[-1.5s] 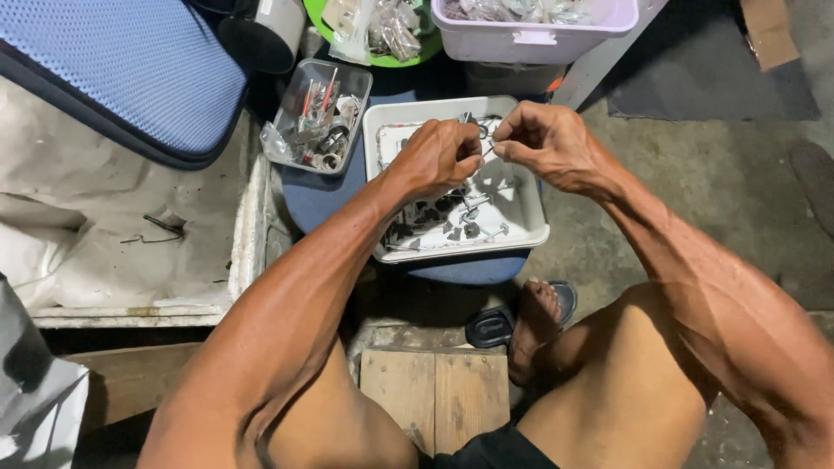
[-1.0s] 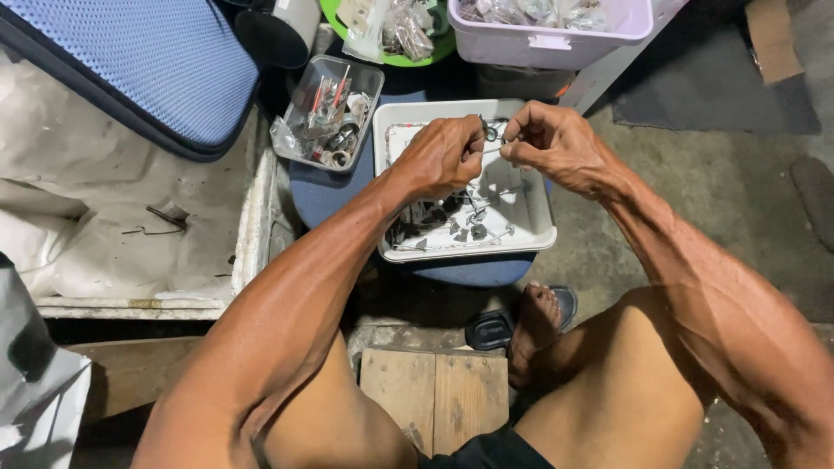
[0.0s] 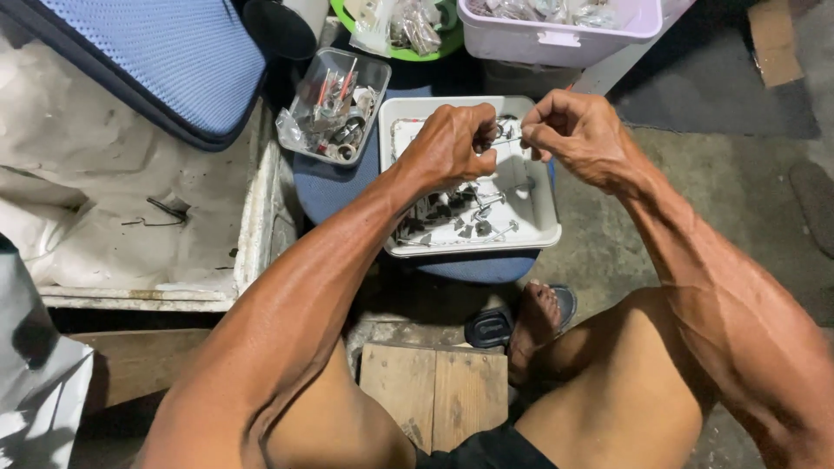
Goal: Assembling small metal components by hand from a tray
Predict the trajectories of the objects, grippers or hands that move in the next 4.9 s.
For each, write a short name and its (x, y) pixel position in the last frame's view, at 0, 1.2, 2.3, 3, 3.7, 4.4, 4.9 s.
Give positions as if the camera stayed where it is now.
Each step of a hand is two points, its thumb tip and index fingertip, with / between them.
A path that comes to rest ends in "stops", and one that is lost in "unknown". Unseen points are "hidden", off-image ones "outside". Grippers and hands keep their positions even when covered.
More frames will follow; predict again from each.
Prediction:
metal roofing nail: hidden hidden hidden (479, 149) (489, 119) hidden hidden
left hand: (494, 156)/(489, 144) (484, 140)/(490, 128) (486, 139)/(488, 143) (451, 163)/(450, 164) (483, 100)/(482, 105) (451, 153)/(447, 153) (481, 130)/(482, 138)
right hand: (525, 135)/(525, 130) (527, 141)/(527, 130) (515, 126)/(526, 130) (490, 161)/(487, 158) (495, 120)/(500, 116) (497, 150)/(501, 142) (510, 118)/(508, 116)

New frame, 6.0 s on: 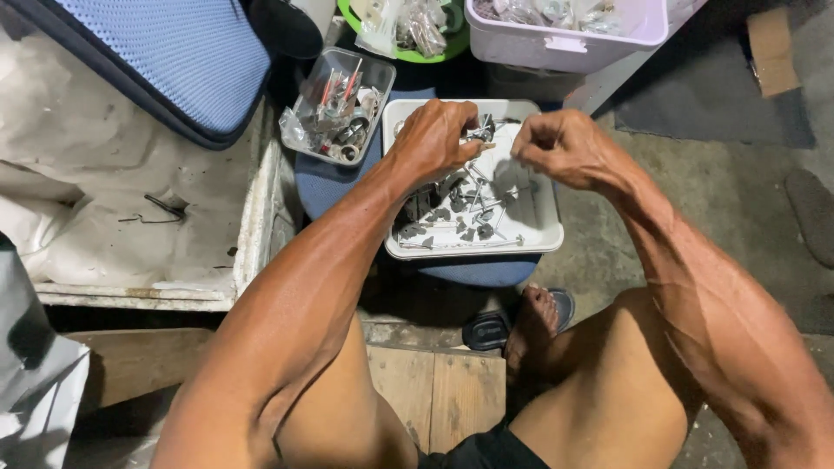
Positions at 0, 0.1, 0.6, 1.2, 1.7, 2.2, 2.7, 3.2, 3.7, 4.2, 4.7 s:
metal roofing nail: hidden hidden hidden hidden hidden hidden hidden (518, 131) (517, 135) (512, 117) (504, 117)
left hand: (468, 151)/(467, 142) (462, 140)/(465, 137) (446, 154)/(450, 152) (469, 141)/(476, 138) (485, 144)/(496, 139) (488, 154)/(498, 147) (444, 157)/(450, 156) (446, 160)/(446, 153) (445, 160)/(448, 160) (483, 138)/(480, 143) (479, 134)/(479, 138)
right hand: (523, 156)/(523, 162) (509, 182)/(508, 185) (496, 181)/(491, 176) (506, 168)/(512, 166) (495, 151)/(500, 152) (506, 141)/(502, 142) (496, 171)/(493, 176) (509, 150)/(512, 129) (519, 145)/(512, 131) (508, 122)/(510, 113) (501, 118)/(506, 114)

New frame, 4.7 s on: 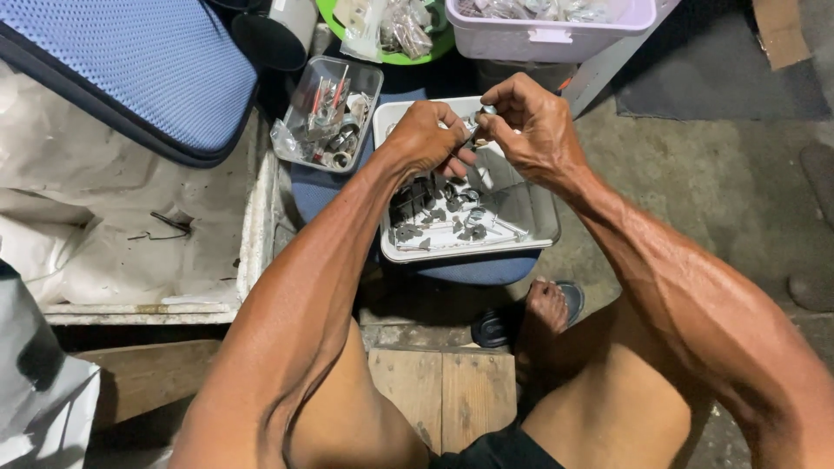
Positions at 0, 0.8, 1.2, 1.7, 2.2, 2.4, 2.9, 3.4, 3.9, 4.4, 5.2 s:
metal roofing nail: (485, 112) (475, 129) hidden hidden hidden hidden hidden hidden hidden hidden hidden
metal roofing nail: hidden hidden hidden hidden hidden hidden hidden hidden (462, 147) (463, 128) (489, 156)
left hand: (464, 130)/(464, 135) (463, 113)/(462, 122) (454, 161)/(450, 155) (456, 141)/(452, 141) (453, 131)/(456, 128) (446, 138)/(455, 132) (433, 132)/(445, 132) (431, 136)/(438, 124) (439, 136)/(442, 131) (462, 139)/(465, 136) (448, 135)/(449, 130)
right hand: (482, 114)/(487, 109) (479, 135)/(488, 122) (504, 156)/(499, 153) (492, 142)/(484, 124) (505, 140)/(507, 132) (503, 144)/(495, 151) (471, 139)/(485, 151) (493, 143)/(499, 149) (468, 149)/(464, 145) (468, 132)/(469, 135) (490, 159)/(483, 156)

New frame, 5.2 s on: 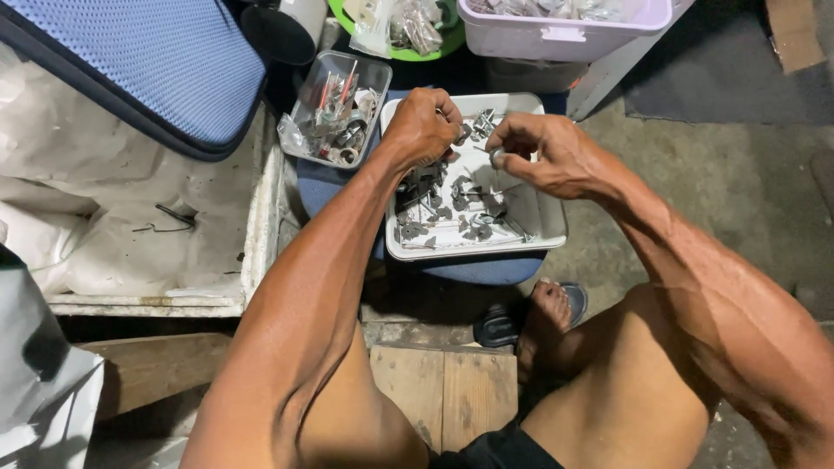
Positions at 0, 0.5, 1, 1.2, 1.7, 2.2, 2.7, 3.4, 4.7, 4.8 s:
metal roofing nail: hidden hidden hidden hidden (515, 184) (519, 183) (516, 182) (501, 167) (518, 144) (514, 148)
left hand: (457, 133)/(457, 129) (455, 118)/(457, 107) (460, 166)/(458, 173) (453, 155)/(451, 165) (473, 176)/(474, 180) (469, 190)/(474, 186) (448, 194)/(459, 193) (463, 156)/(464, 159) (478, 147)/(477, 144) (455, 166)/(458, 168)
right hand: (499, 159)/(492, 156) (507, 142)/(498, 127) (511, 210)/(495, 206) (535, 217)/(503, 198) (521, 184)/(523, 184) (522, 183)/(525, 183) (521, 184)/(523, 183) (513, 168)/(509, 166) (528, 145)/(525, 138) (528, 150)/(526, 143)

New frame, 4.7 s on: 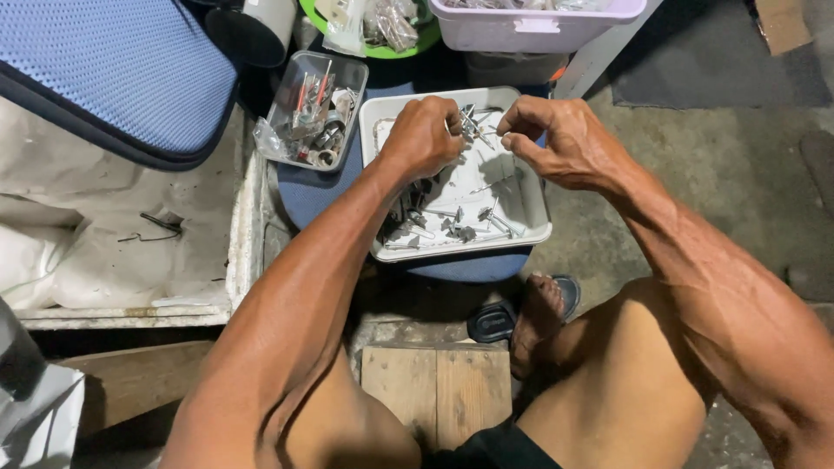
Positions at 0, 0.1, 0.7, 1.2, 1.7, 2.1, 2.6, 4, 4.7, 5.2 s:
metal roofing nail: hidden hidden hidden hidden hidden (453, 158) (476, 125) (477, 128) (475, 134) (475, 151)
left hand: (458, 143)/(456, 140) (437, 163)/(439, 166) (411, 180)/(414, 185) (447, 200)/(451, 194) (473, 237)/(470, 241) (449, 156)/(455, 160) (474, 120)/(463, 118) (476, 124)/(478, 121) (474, 131)/(474, 134) (467, 138)/(466, 145)
right hand: (506, 140)/(502, 133) (505, 145)/(504, 138) (483, 155)/(477, 154) (487, 152)/(481, 151) (499, 150)/(494, 148) (493, 157)/(484, 141) (476, 122)/(475, 114) (474, 138)/(472, 122) (473, 139)/(480, 130) (477, 152)/(481, 138)

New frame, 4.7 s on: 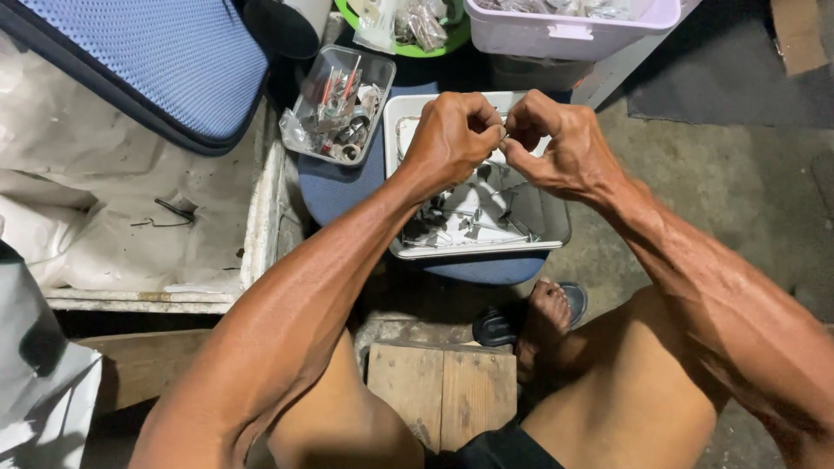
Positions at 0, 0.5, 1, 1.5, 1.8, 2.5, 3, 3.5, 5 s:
metal roofing nail: (503, 135) (501, 152) (499, 146) (509, 141) hidden hidden hidden hidden hidden
metal roofing nail: hidden hidden hidden hidden hidden (507, 184) (525, 167) (518, 163) hidden
left hand: (502, 133)/(502, 136) (494, 139)/(492, 146) (490, 132)/(497, 136) (484, 146)/(479, 144) (522, 163)/(508, 166) (557, 199)/(558, 185) (496, 173)/(494, 168) (505, 165)/(515, 171) (431, 177)/(431, 182)
right hand: (501, 140)/(509, 132) (503, 153)/(508, 140) (507, 150)/(514, 136) (513, 153)/(519, 145) (502, 190)/(500, 187) (515, 182)/(507, 181) (531, 172)/(525, 156) (519, 168)/(516, 149) (497, 191)/(491, 183)

